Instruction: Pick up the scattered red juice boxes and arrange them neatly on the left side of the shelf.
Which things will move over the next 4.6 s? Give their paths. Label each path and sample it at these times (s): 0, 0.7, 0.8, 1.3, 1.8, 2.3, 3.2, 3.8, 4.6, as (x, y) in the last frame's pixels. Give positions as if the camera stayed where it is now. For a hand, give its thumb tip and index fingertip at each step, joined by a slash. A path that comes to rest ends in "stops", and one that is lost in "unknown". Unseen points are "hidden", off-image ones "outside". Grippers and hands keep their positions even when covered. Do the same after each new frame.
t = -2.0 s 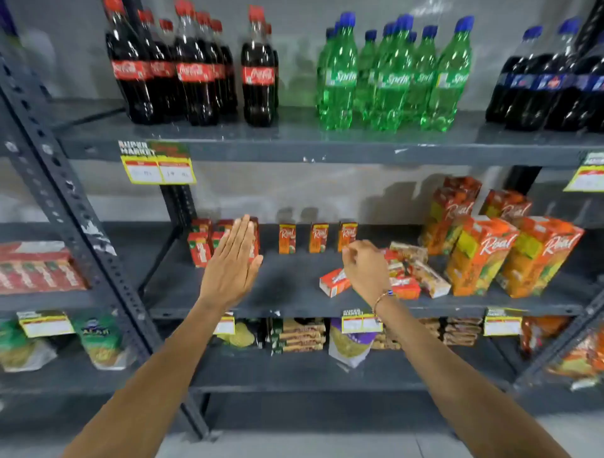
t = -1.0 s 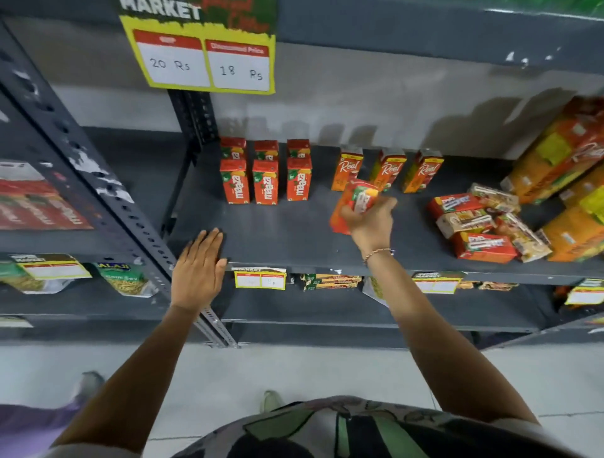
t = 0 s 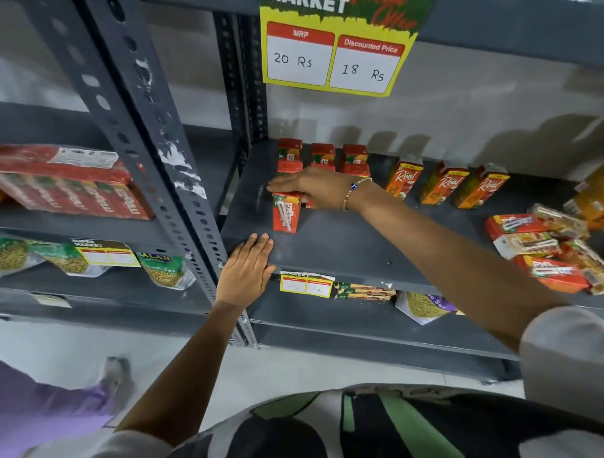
red Maaza juice box: (551, 274) (551, 274) (551, 274) (551, 274) (512, 267) (395, 220) (327, 212) stops
left hand: (272, 256)/(263, 242) (269, 257)/(263, 243) (268, 258)/(263, 243) (374, 273)/(361, 256) (376, 273)/(363, 254) (275, 258)/(266, 240) (269, 256)/(262, 245) (268, 255)/(262, 244) (276, 256)/(266, 242)
right hand: (304, 199)/(270, 185) (266, 186)/(300, 199) (270, 179)/(304, 201) (510, 266)/(523, 257) (514, 288)/(520, 262) (377, 225)/(403, 221) (352, 210)/(310, 180) (325, 208)/(331, 193) (340, 184)/(360, 201)

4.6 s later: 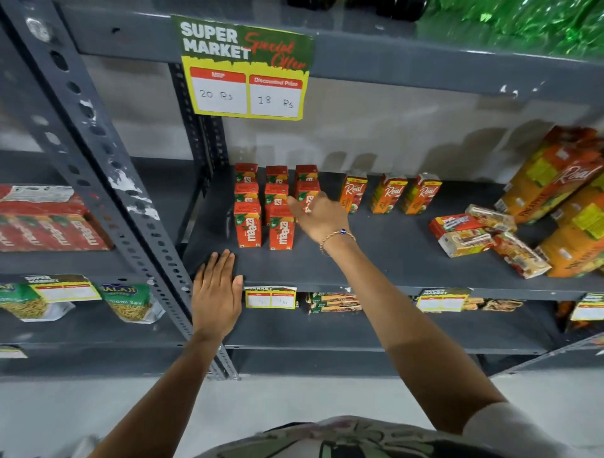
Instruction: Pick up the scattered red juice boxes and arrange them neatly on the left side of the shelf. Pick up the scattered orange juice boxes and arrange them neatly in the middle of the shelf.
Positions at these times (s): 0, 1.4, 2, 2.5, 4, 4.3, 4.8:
red Maaza juice box: (453, 224) (443, 219) (392, 220) (317, 225) stops
left hand: (237, 271)/(229, 261) (350, 281)/(338, 264) (290, 283)/(281, 267) (235, 277)/(233, 261) (234, 276)/(231, 263) (300, 282)/(291, 266) (318, 279)/(307, 264)
right hand: (289, 199)/(311, 213) (450, 224)/(440, 209) (392, 222)/(406, 200) (305, 226)/(329, 225) (301, 196)/(326, 212) (398, 203)/(401, 225) (454, 228)/(454, 245)

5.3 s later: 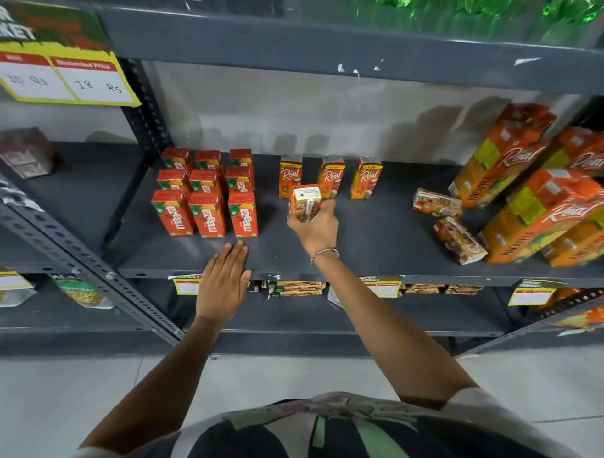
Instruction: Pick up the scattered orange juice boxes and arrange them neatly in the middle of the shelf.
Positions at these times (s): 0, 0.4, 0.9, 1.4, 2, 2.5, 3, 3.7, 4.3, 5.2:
small orange Real juice box: (305, 203) (297, 210) (292, 215) stops
small orange Real juice box: (460, 240) (460, 240) (460, 240) (460, 240) (428, 246) (326, 212) (326, 216) (330, 218) stops
small orange Real juice box: (437, 203) (437, 203) (437, 203) (437, 203) (437, 203) (437, 203) (437, 203) (437, 203) (427, 201) (372, 213)
left hand: (246, 266)/(241, 250) (246, 265)/(242, 251) (246, 265)/(242, 251) (252, 266)/(247, 252) (267, 270)/(260, 252) (267, 269)/(260, 253) (267, 267)/(259, 253) (268, 265)/(259, 253) (300, 264)/(290, 252) (284, 266)/(276, 252)
right hand: (290, 218)/(314, 213) (313, 211)/(294, 178) (280, 201)/(298, 191) (284, 174)/(310, 195) (409, 236)/(428, 234) (310, 220)/(340, 213) (345, 212)/(316, 195) (316, 189)/(342, 192) (423, 215)/(440, 190) (352, 224)/(382, 212)

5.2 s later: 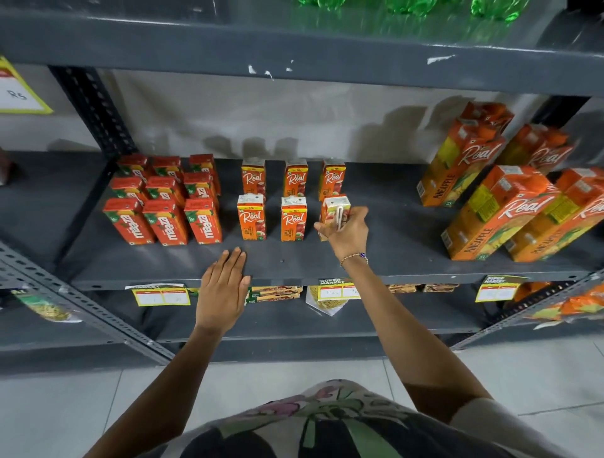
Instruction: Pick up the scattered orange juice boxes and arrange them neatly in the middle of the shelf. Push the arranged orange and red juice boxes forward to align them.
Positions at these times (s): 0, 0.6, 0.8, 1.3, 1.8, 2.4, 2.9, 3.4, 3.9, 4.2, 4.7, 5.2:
small orange Real juice box: (251, 216) (251, 216) (251, 216) (251, 216) (252, 216) (266, 217) (262, 232) (261, 245) (256, 251) stops
small orange Real juice box: (293, 218) (293, 218) (293, 218) (293, 218) (293, 218) (291, 219) (288, 234) (288, 247) (280, 254) stops
small orange Real juice box: (335, 214) (331, 220) (326, 217) (324, 218) (328, 215) (316, 216) (313, 231) (316, 246) stops
left hand: (245, 272)/(239, 257) (245, 271)/(241, 260) (245, 272)/(241, 261) (243, 267)/(239, 252) (271, 234)/(239, 208) (281, 235)/(268, 210) (280, 248)/(271, 229) (280, 264)/(272, 244) (267, 253)/(251, 222) (171, 214)/(161, 203) (132, 223)/(118, 210) (148, 228)/(139, 211)
right hand: (314, 226)/(345, 214) (347, 215)/(324, 197) (323, 207)/(335, 195) (318, 188)/(348, 192) (322, 224)/(331, 204) (298, 235)/(312, 207) (288, 242)/(304, 222) (293, 262)/(308, 236) (303, 240)/(319, 204) (209, 225)/(207, 212) (190, 232)/(215, 212) (176, 230)/(198, 211)

